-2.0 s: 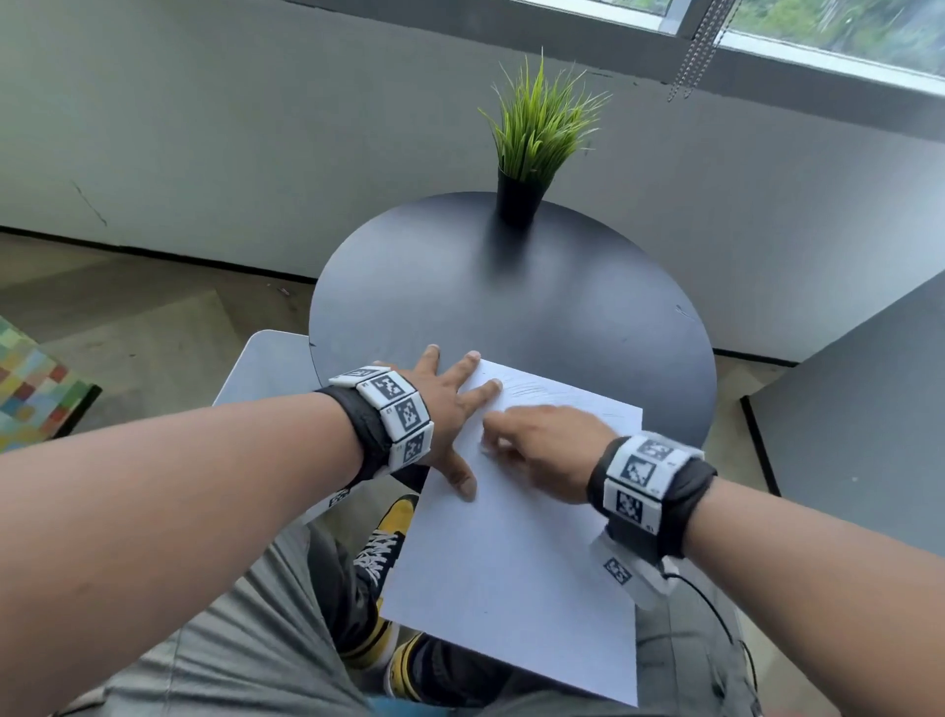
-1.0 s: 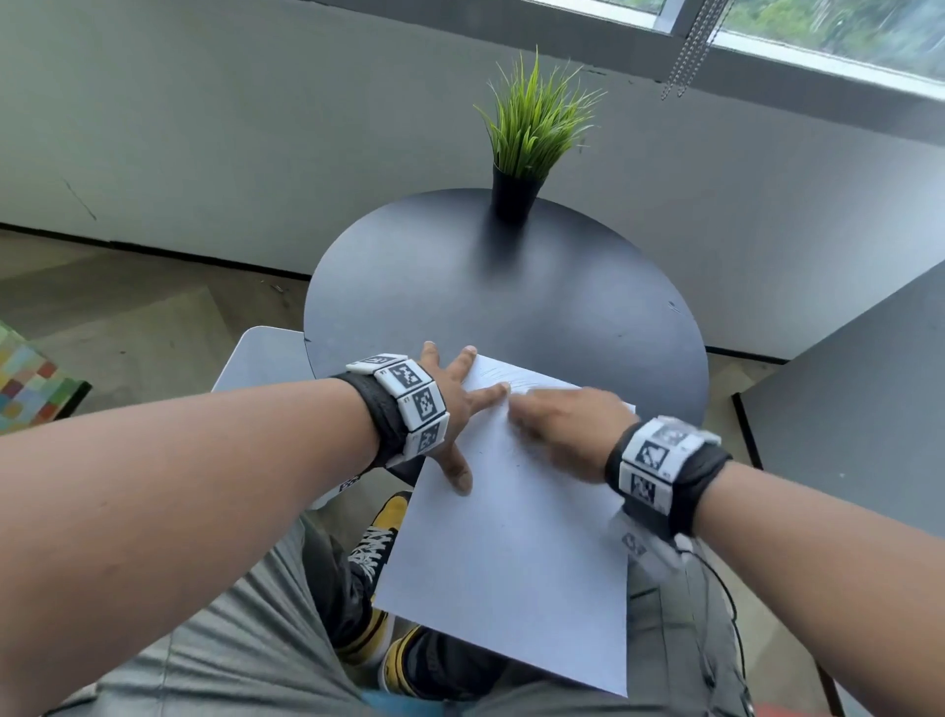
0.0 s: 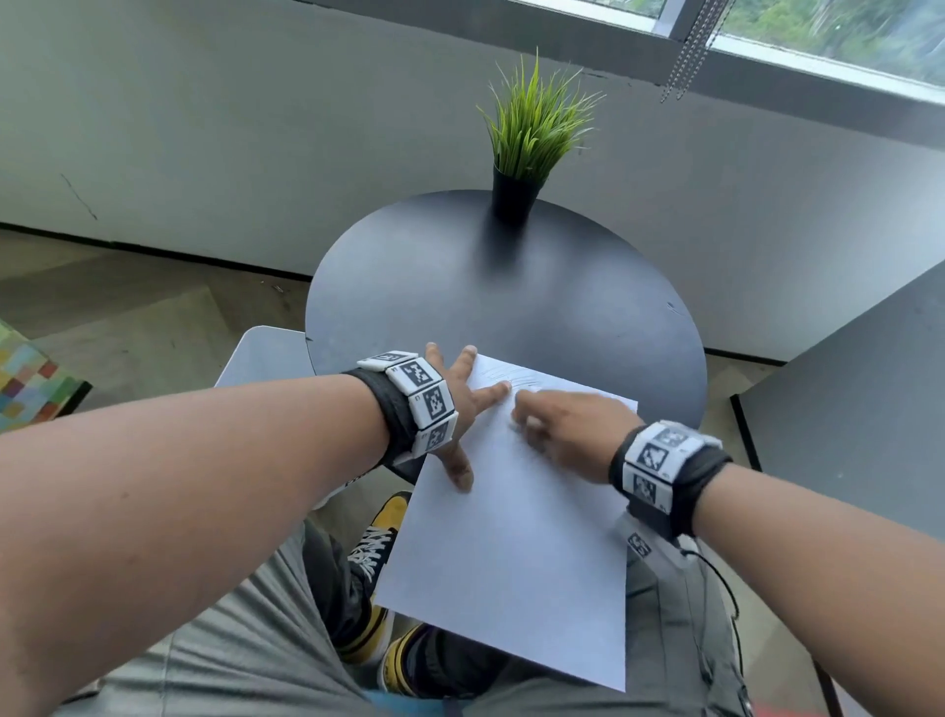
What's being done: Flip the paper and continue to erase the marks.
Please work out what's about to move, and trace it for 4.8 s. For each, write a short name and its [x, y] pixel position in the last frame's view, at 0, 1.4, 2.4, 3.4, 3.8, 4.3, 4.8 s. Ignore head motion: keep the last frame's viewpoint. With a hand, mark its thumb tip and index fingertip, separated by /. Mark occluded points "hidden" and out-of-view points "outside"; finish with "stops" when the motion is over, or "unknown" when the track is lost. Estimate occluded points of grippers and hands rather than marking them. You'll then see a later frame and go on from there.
small white eraser: [517, 421] hidden hidden hidden [539, 425] stops
left hand: [470, 492]/[506, 382] [473, 504]/[500, 380] [474, 501]/[507, 381] [473, 505]/[514, 387] [483, 512]/[514, 386] stops
right hand: [525, 430]/[519, 423] [523, 446]/[520, 441] [517, 470]/[501, 464] [522, 494]/[509, 483] [544, 431]/[555, 427] [510, 503]/[500, 496] [548, 433]/[553, 428]

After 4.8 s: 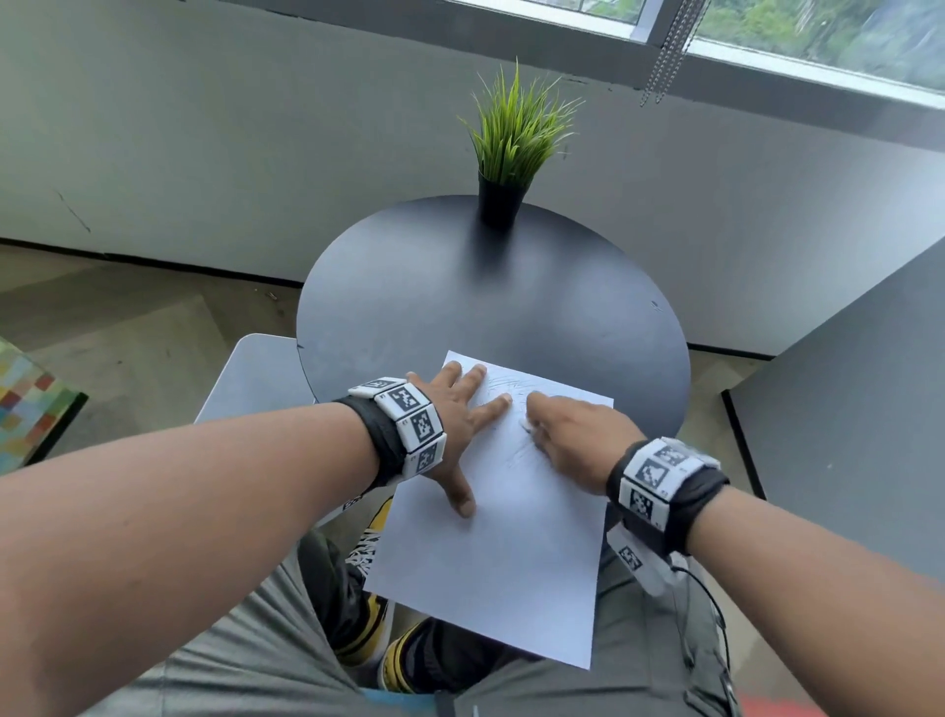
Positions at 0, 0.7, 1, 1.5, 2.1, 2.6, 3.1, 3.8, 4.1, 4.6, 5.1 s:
white sheet of paper with pencil marks: [505, 495] [503, 495] [504, 495] [503, 497] [497, 493] [497, 492] [498, 491] [497, 489] [497, 491] [487, 496] [486, 495]
small white eraser: [527, 427] [547, 423] [555, 421] [569, 419] [511, 461] [530, 432] [529, 427] [549, 424] [546, 431] [534, 453] [539, 434]
left hand: [471, 514]/[506, 390] [472, 515]/[517, 397] [474, 515]/[519, 399] [507, 507]/[515, 400] [496, 513]/[514, 397] [498, 513]/[514, 394] [498, 515]/[515, 394] [497, 513]/[514, 393] [496, 515]/[514, 395] [508, 514]/[523, 405] [509, 514]/[530, 405]
right hand: [535, 432]/[540, 427] [522, 461]/[527, 453] [527, 453]/[533, 447] [572, 414]/[577, 421] [516, 457]/[527, 457] [530, 428]/[539, 428] [524, 424]/[532, 425] [547, 424]/[556, 427] [539, 430]/[553, 433] [535, 454]/[535, 449] [543, 429]/[547, 426]

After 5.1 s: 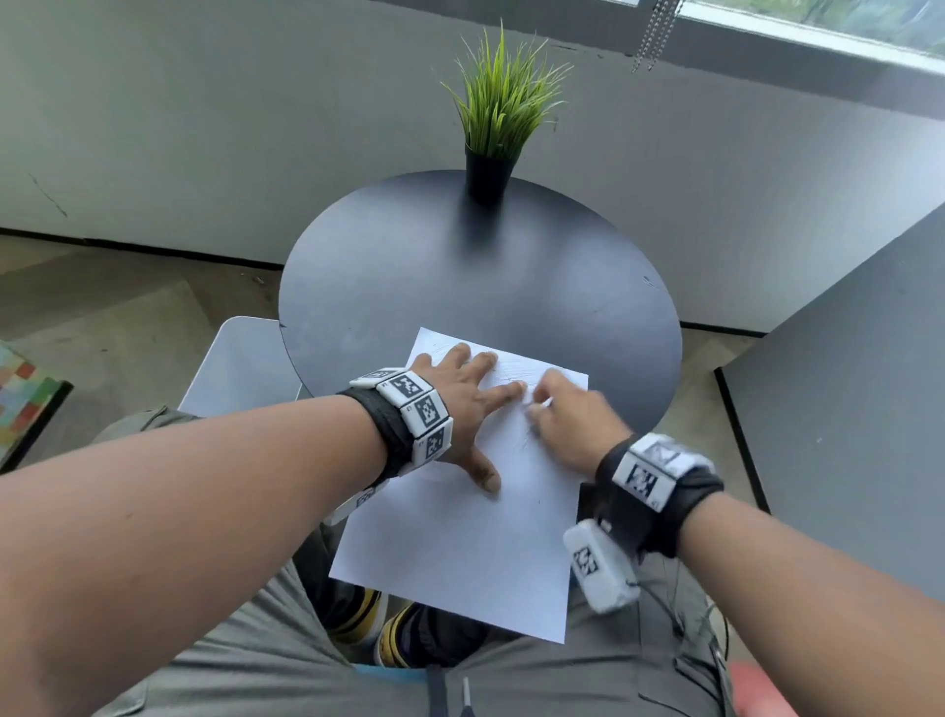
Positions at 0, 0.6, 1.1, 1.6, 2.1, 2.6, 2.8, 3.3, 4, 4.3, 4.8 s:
small white eraser: [529, 409] [543, 393] [504, 451] [547, 405] [540, 407] [517, 440] [524, 419] [535, 419] [548, 412] [548, 407] [512, 448]
left hand: [499, 490]/[519, 381] [499, 489]/[517, 376] [498, 492]/[520, 378] [502, 493]/[529, 383] [520, 492]/[529, 381] stops
right hand: [532, 404]/[537, 402] [542, 389]/[549, 391] [511, 451]/[510, 444] [545, 405]/[551, 406] [540, 410]/[548, 404] [520, 445]/[533, 433] [527, 426]/[539, 418] [535, 419]/[550, 411] [551, 415]/[566, 410] [550, 405]/[567, 403] [523, 452]/[527, 435]

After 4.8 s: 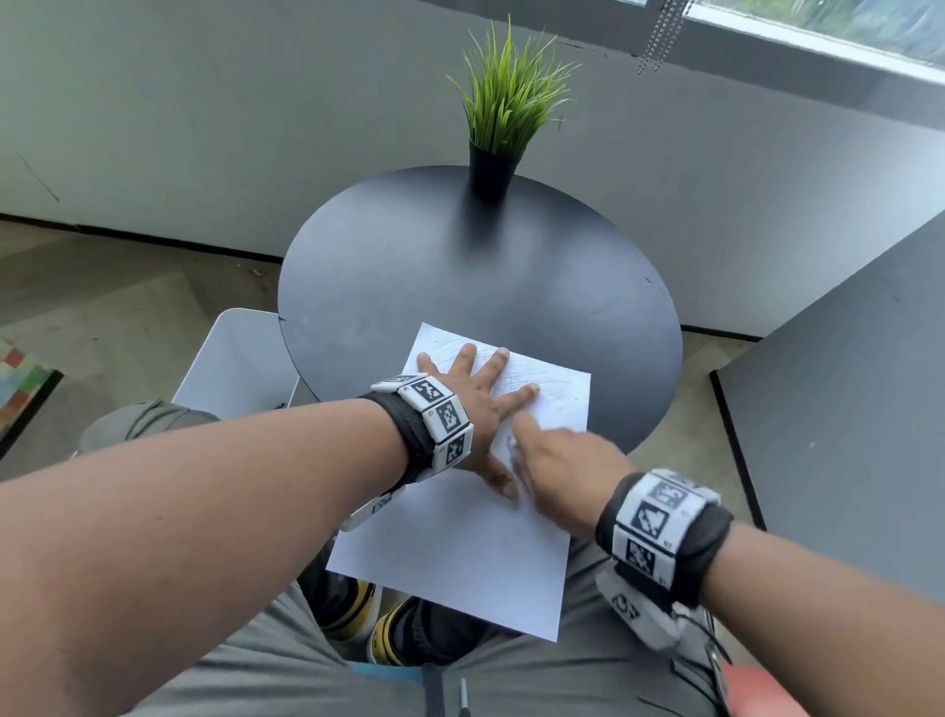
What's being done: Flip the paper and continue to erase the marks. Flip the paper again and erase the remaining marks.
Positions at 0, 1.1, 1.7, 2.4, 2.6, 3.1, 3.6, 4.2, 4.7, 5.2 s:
white sheet of paper with pencil marks: [475, 469] [477, 467] [476, 456] [537, 235] [497, 295] [506, 377] [536, 392] stops
small white eraser: [514, 446] [557, 422] [628, 394] [628, 394] [628, 394] [628, 394] [586, 345] [457, 359] hidden hidden
left hand: [519, 493]/[532, 379] [521, 492]/[535, 379] [465, 411]/[448, 321] [504, 137]/[471, 98] [449, 235]/[435, 213] [404, 323]/[376, 342] [423, 407]/[409, 387] [422, 439]/[442, 336] stops
right hand: [524, 451]/[528, 434] [557, 421]/[576, 422] [557, 425]/[568, 424] [628, 254]/[635, 263] [597, 316]/[607, 322] [621, 399]/[622, 381] [590, 361]/[580, 347] [460, 358]/[469, 352] [445, 388]/[440, 382] [452, 366]/[454, 361]

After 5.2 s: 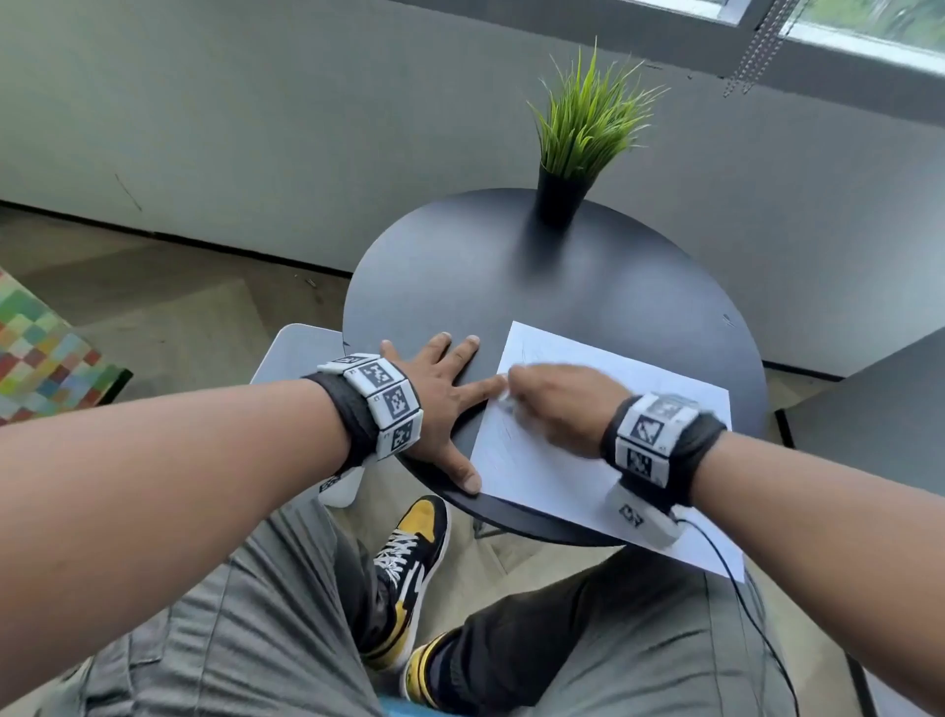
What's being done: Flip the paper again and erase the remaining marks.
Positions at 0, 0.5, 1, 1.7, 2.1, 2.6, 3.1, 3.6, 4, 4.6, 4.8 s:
white sheet of paper with pencil marks: [608, 438] [610, 440] [605, 439] [604, 440] [606, 442] [600, 435] [604, 436] [605, 437] [603, 437] [610, 455] [611, 461]
small white eraser: hidden hidden [516, 406] [527, 410] [527, 407] [527, 402] [524, 423] [522, 446] [524, 434] [529, 414] [527, 415]
left hand: [484, 491]/[507, 372] [484, 490]/[507, 372] [482, 489]/[506, 370] [480, 488]/[504, 371] [480, 490]/[504, 370] [499, 485]/[513, 375] [487, 493]/[512, 376] [491, 492]/[513, 374] [488, 492]/[514, 373] [503, 484]/[513, 370] [504, 489]/[514, 368]
right hand: [518, 407]/[519, 400] [501, 460]/[500, 453] [516, 407]/[530, 403] [534, 410]/[532, 404] [495, 443]/[492, 437] [535, 402]/[533, 399] [512, 450]/[518, 445] [522, 441]/[534, 440] [523, 427]/[531, 420] [533, 412]/[537, 400] [511, 470]/[508, 463]

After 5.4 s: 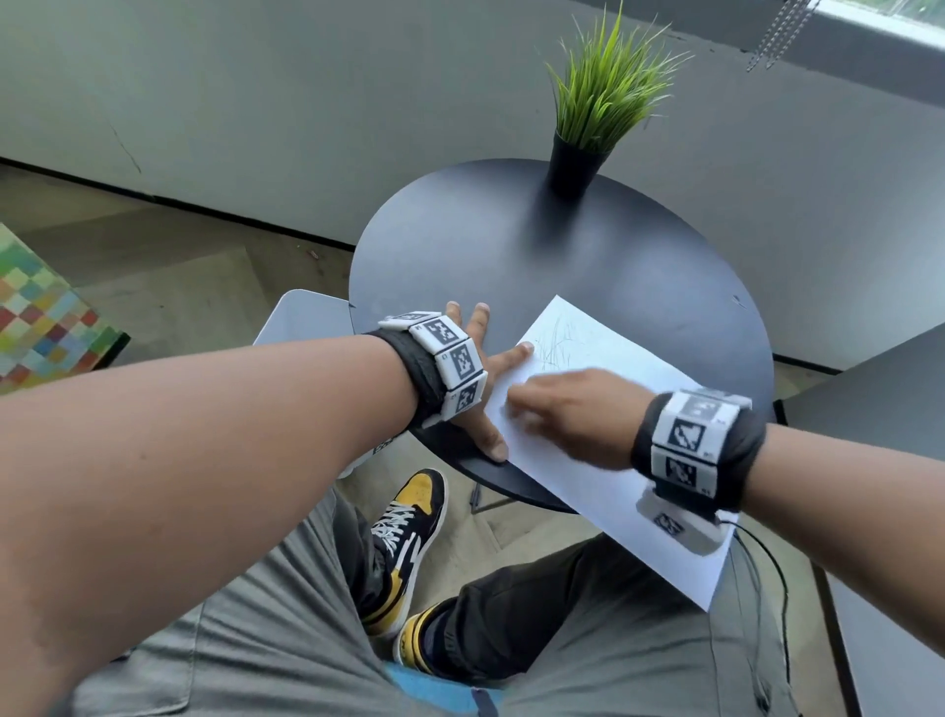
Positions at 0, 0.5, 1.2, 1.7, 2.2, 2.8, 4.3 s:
white sheet of paper with pencil marks: [617, 436] [617, 434] [615, 435] [618, 435] [622, 462] stops
small white eraser: [529, 383] [524, 386] [530, 391] [534, 395] [561, 403] hidden hidden
right hand: [534, 419]/[523, 412] [534, 394]/[528, 389] [542, 402]/[540, 399] [547, 403]/[543, 399] [574, 407]/[566, 399] [537, 415]/[528, 401] [545, 447]/[532, 437]

